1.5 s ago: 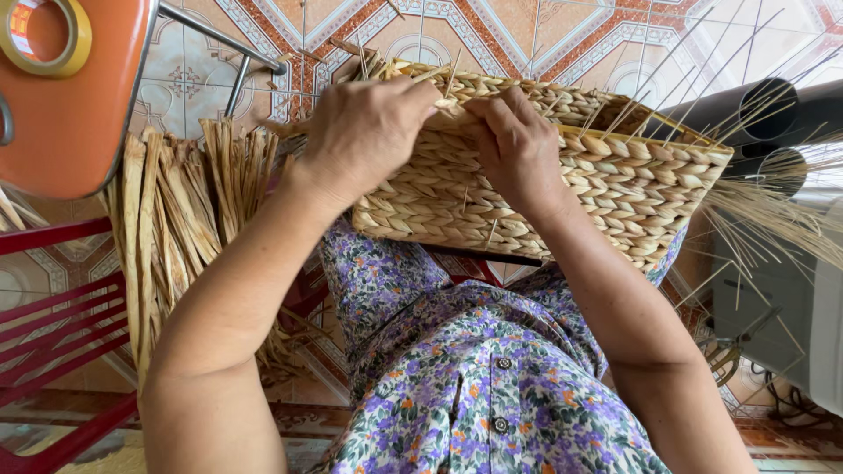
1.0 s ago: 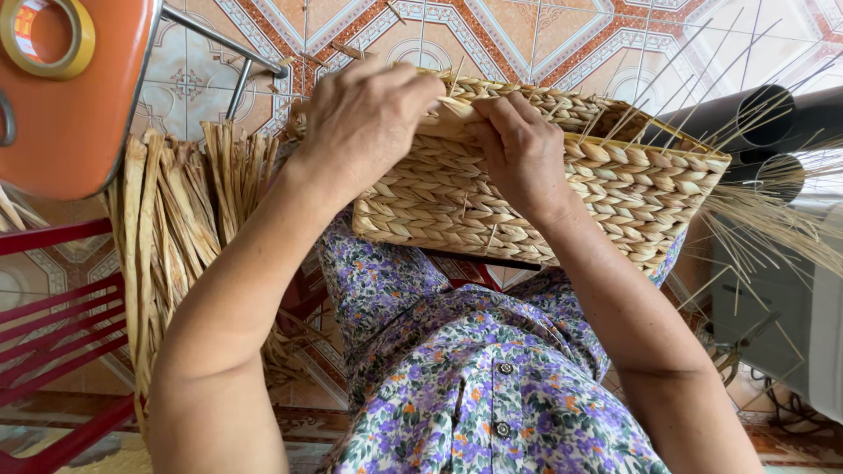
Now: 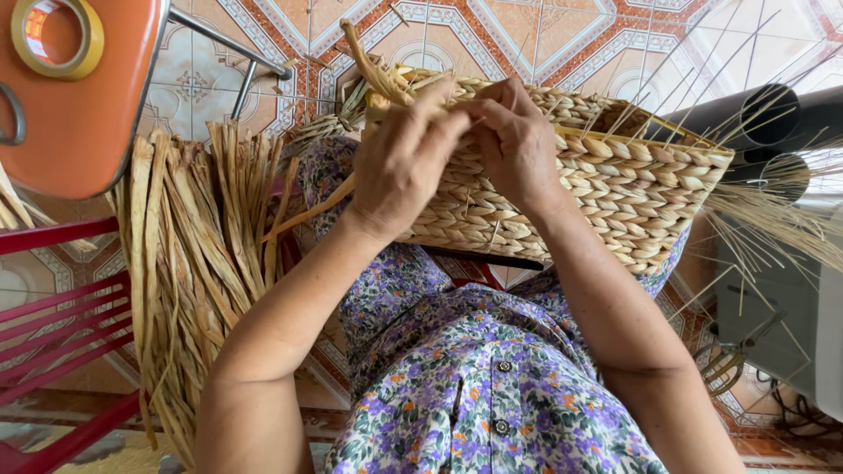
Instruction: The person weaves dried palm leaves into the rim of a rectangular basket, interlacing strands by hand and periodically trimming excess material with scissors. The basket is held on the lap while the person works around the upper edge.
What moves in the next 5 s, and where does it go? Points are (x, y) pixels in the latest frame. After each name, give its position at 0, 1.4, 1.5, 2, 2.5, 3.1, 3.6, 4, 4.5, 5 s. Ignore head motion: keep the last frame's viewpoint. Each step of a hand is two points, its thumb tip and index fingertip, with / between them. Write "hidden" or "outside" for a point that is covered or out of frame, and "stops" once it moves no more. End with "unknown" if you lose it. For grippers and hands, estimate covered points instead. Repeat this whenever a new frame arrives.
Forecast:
rectangular woven basket: (543, 178) (556, 196) (546, 194) (555, 193) stops
long dried palm leaf strand: (314, 211) (387, 220) (387, 220) (396, 210) (370, 237) (328, 205) (385, 67) (395, 279) (293, 169) (359, 151)
shorter dried palm leaf strand: (375, 76) (413, 171) (408, 172) (409, 163) (352, 171) (355, 138) (356, 153) (353, 180) (407, 198) (428, 165)
left hand: (458, 131)/(457, 115) (387, 179)/(383, 174) (367, 185)/(367, 177) (385, 201)/(372, 192) (440, 168)/(443, 166) (439, 149)/(442, 159) (471, 162)/(456, 147) (471, 148)/(474, 145) (398, 155)/(388, 156) (410, 160)/(409, 147)
right hand: (471, 115)/(466, 110) (727, 195)/(705, 180) (723, 197)/(705, 180) (555, 178)/(562, 158) (480, 172)/(481, 152) (467, 149)/(468, 143) (473, 146)/(483, 141) (492, 131)/(490, 127) (473, 140)/(481, 138) (451, 167)/(453, 144)

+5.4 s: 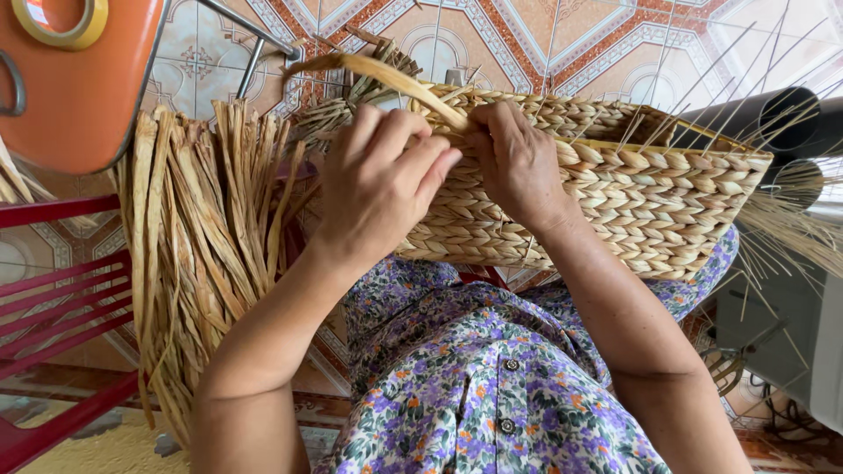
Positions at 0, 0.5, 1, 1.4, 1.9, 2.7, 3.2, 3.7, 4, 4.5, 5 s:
long dried palm leaf strand: (375, 71) (359, 81) (364, 134) (373, 131) (378, 132) (291, 96) (306, 65) (301, 129) (320, 129) (285, 88) (316, 125)
shorter dried palm leaf strand: (403, 147) (354, 141) (418, 164) (400, 166) (405, 164) hidden hidden (411, 150) (427, 147) (372, 129) (413, 166)
left hand: (465, 154)/(440, 145) (458, 142)/(448, 137) (419, 146)/(394, 128) (390, 132)/(378, 131) (394, 155)/(383, 128) (405, 141)/(375, 126) (433, 114)/(432, 111) (399, 138)/(373, 126) (412, 147)/(394, 123) (379, 102)/(355, 90) (415, 165)/(403, 161)
right hand: (473, 130)/(481, 122) (475, 120)/(476, 119) (462, 134)/(466, 123) (461, 136)/(465, 136) (458, 127)/(463, 122) (439, 125)/(445, 117) (461, 118)/(461, 105) (445, 130)/(447, 125) (442, 119)/(444, 115) (427, 127)/(427, 116) (429, 122)/(429, 109)

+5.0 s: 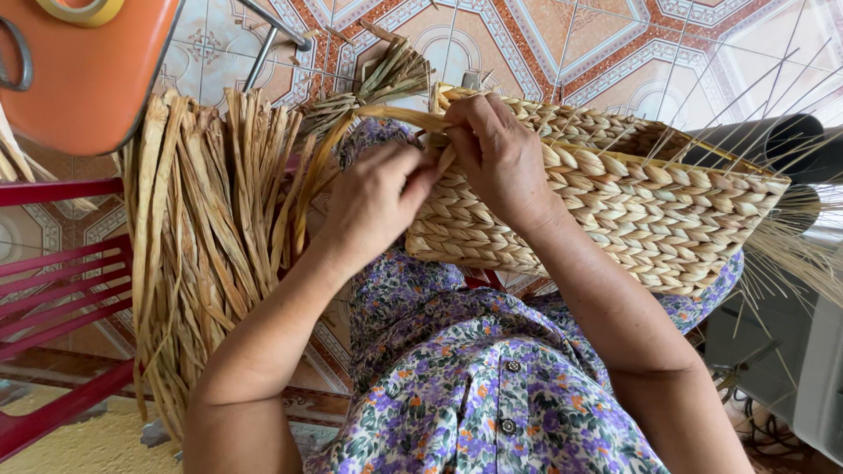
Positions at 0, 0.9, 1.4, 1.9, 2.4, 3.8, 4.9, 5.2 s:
long dried palm leaf strand: (345, 121) (371, 142) (335, 161) (408, 172) (401, 161) (436, 113) (339, 109) (357, 128)
shorter dried palm leaf strand: (435, 169) (449, 157) (443, 160) (443, 165) (439, 169) (413, 210) stops
left hand: (435, 167)/(424, 163) (452, 130)/(439, 127) (443, 132)/(435, 125) (448, 140)/(438, 128) (447, 137)/(443, 126) (425, 124)/(428, 114) (374, 111)/(395, 113) (395, 118)/(405, 117)
right hand: (456, 126)/(458, 114) (457, 118)/(446, 111) (444, 123)/(434, 125) (447, 119)/(443, 108) (434, 129)/(427, 106) (446, 124)/(433, 114) outside (738, 137)/(718, 142)

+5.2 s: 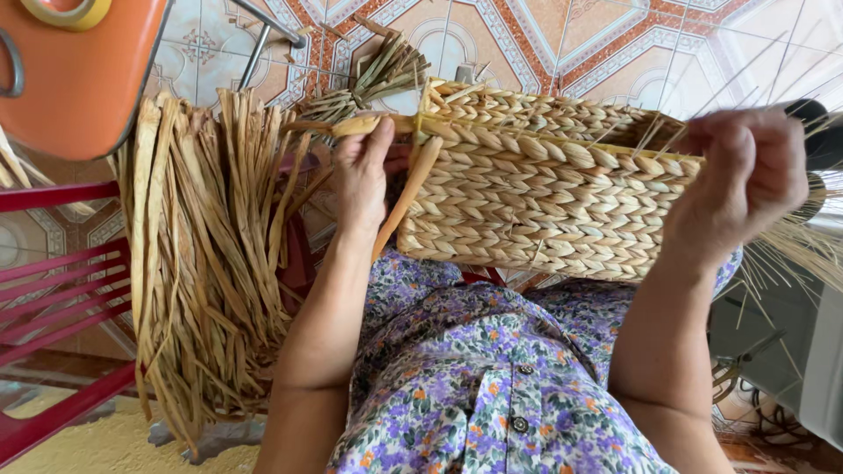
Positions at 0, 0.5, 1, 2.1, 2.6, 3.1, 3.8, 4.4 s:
rectangular woven basket: (577, 187) (575, 189) (569, 188) (579, 186) (595, 223) (546, 251) (581, 291) (579, 291)
long dried palm leaf strand: (349, 126) (346, 128) (370, 119) hidden (400, 50) (500, 248) (560, 385) (581, 275)
shorter dried palm leaf strand: (404, 200) (404, 200) (404, 200) hidden (428, 118) (575, 336) (636, 371) (682, 398)
left hand: (387, 115)/(396, 114) (370, 129)/(378, 134) (386, 156)/(371, 150) (427, 122)/(415, 121) (361, 31)/(371, 26) (423, 204)/(426, 160) (617, 375)/(612, 360) (700, 374)/(725, 361)
right hand: (734, 124)/(715, 130) (765, 230)/(760, 229) (754, 225)/(751, 224) (420, 110)/(425, 103) (510, 129)/(509, 130) (729, 283)/(755, 291) (703, 334)/(724, 337) (704, 320)/(716, 329)

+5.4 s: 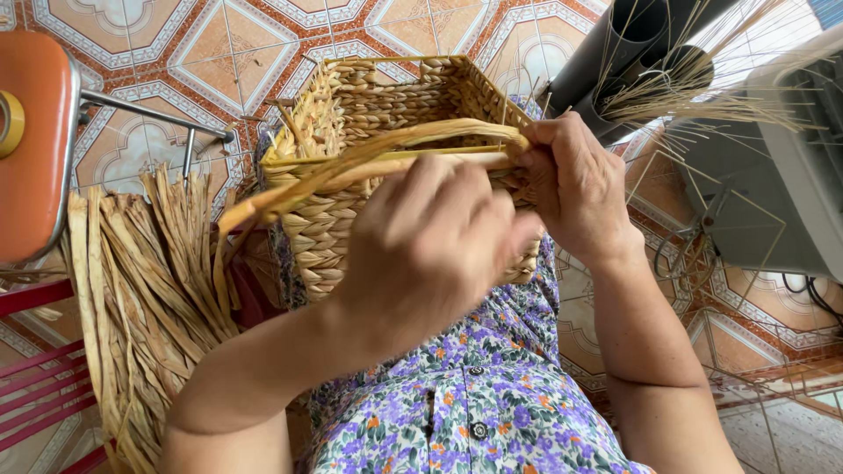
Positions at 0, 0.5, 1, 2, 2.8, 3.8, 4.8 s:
long dried palm leaf strand: (382, 167) (388, 95) (385, 188) hidden (371, 118) (470, 239) (434, 174)
shorter dried palm leaf strand: (375, 145) (367, 238) (441, 209) hidden (436, 245) (481, 172) (410, 228)
left hand: (527, 193)/(490, 180) (530, 176)/(518, 172) (447, 176)/(424, 174) (469, 144)/(457, 134) (450, 186)/(443, 170) (494, 188)/(494, 158) (442, 181)/(422, 170)
right hand: (528, 145)/(535, 139) (515, 140)/(520, 133) (517, 144)/(529, 146) (497, 158)/(501, 145) (487, 167)/(489, 152) (491, 153)/(466, 154) (458, 164)/(444, 169)

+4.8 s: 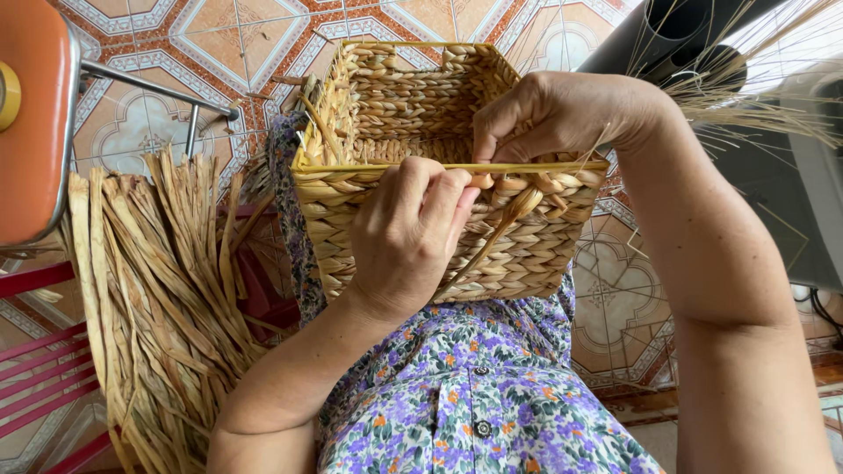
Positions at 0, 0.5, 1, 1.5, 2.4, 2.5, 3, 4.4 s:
long dried palm leaf strand: (468, 180) (406, 182) (513, 236) (557, 241) (501, 218) (498, 216) (536, 237) (529, 131)
shorter dried palm leaf strand: (485, 248) (485, 248) (485, 248) (485, 248) (485, 248) (485, 248) (485, 248) (357, 220)
left hand: (476, 189)/(458, 178) (359, 191)/(347, 192) (523, 276)/(533, 262) (513, 180)/(495, 170) (505, 176)/(504, 164) (507, 179)/(503, 167) (525, 181)/(514, 155) (466, 196)/(470, 172)
right hand: (492, 170)/(476, 174) (566, 172)/(622, 103) (538, 240)/(548, 217) (601, 225)/(593, 205) (511, 215)/(517, 176) (509, 220)/(514, 177) (543, 159)/(516, 138) (516, 85)/(502, 85)

